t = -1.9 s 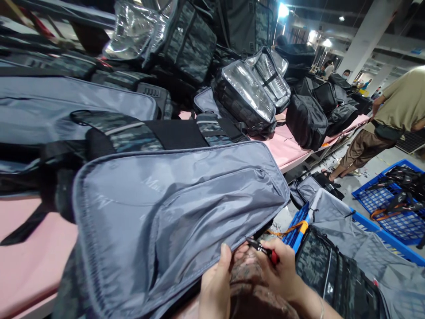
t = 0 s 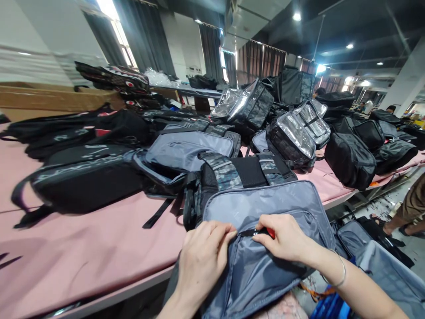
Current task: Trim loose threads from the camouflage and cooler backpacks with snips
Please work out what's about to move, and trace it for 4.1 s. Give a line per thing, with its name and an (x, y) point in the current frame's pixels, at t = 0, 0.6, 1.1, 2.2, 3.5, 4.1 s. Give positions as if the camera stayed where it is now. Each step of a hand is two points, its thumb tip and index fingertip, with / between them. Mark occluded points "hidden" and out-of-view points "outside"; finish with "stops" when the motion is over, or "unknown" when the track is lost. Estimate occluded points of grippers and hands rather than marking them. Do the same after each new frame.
red-handled thread snips: (259, 233) (264, 240) (255, 263) (254, 233) (256, 278) (241, 302)
left hand: (233, 232)/(232, 235) (236, 245)/(234, 244) (228, 241)/(229, 250) (231, 239)/(231, 248) (221, 298)/(219, 296) (225, 293)/(223, 283)
right hand: (255, 238)/(259, 236) (258, 246)/(252, 236) (261, 257)/(252, 251) (245, 236)/(255, 236) (255, 285)/(253, 271) (247, 308)/(251, 312)

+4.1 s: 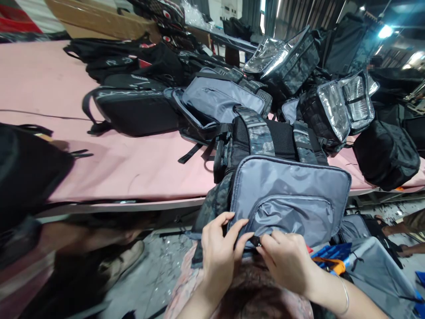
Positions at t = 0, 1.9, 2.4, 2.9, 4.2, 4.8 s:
camouflage backpack with gray lining: (282, 188) (264, 177) (269, 202) (273, 185) (280, 195) (278, 190)
red-handled thread snips: (258, 241) (344, 250) (336, 237) (331, 206) (340, 210) (344, 210)
right hand: (262, 247)/(265, 251) (354, 223)/(342, 222) (329, 236)/(325, 233) (322, 207)/(322, 201) (331, 208)/(328, 209) (334, 206)/(332, 206)

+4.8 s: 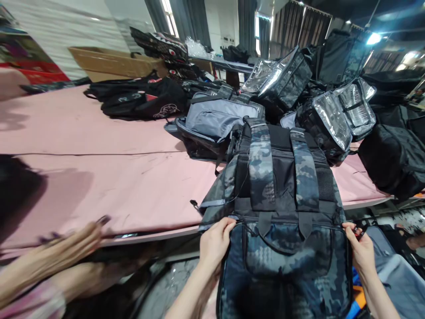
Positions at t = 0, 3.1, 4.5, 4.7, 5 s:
camouflage backpack with gray lining: (282, 213) (285, 207) (276, 181) (282, 177) (283, 176)
red-handled thread snips: (359, 232) (357, 263) (358, 263) (353, 256) (368, 260)
right hand: (347, 228)/(344, 226) (346, 254)/(345, 250) (348, 251)/(345, 248) (343, 243)/(342, 241) (355, 245)/(351, 252)

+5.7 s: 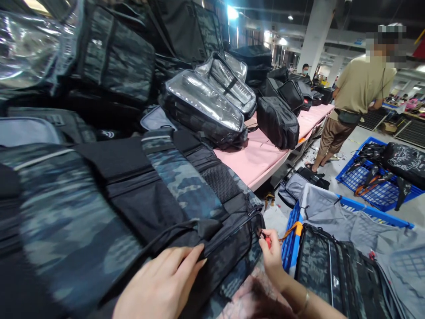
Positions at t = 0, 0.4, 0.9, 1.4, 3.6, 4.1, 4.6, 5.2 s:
camouflage backpack with gray lining: (126, 222) (130, 219) (126, 225) (137, 263) outside outside (79, 298) (150, 256)
red-handled thread snips: (266, 238) (262, 236) (262, 233) (269, 237) (258, 256) (252, 247) (238, 256) (270, 234)
left hand: (201, 265)/(200, 250) (201, 266)/(201, 251) (201, 267)/(201, 251) outside unknown
right hand: (262, 240)/(261, 235) (258, 236)/(257, 231) (257, 232)/(256, 232) (259, 233)/(263, 220) (243, 260)/(251, 250) (244, 248)/(245, 245) (230, 259)/(222, 256) (258, 242)/(267, 240)

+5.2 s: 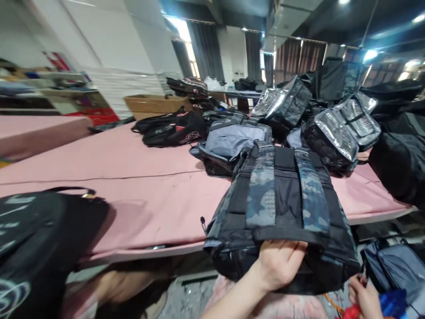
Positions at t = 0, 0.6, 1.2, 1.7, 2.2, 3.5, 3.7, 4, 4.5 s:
camouflage backpack with gray lining: (286, 213) (279, 220) (280, 221) (279, 216) stops
red-handled thread snips: (363, 277) (328, 272) (284, 265) (297, 272) (302, 261) (287, 269) (289, 265) (292, 279) (281, 281)
left hand: (303, 252)/(306, 246) (209, 279)/(203, 264) (186, 268)/(193, 266) (208, 289)/(215, 291) (272, 310)/(284, 286) (264, 299)/(255, 286) (264, 299)/(260, 292) (263, 296)/(264, 283) (265, 297)/(263, 286)
right hand: (347, 272)/(355, 280) (330, 265)/(323, 255) (298, 265)/(276, 251) (306, 269)/(283, 255) (297, 269)/(290, 254) (284, 269)/(277, 267) (286, 267)/(279, 260) (291, 282)/(284, 274) (293, 282)/(283, 277)

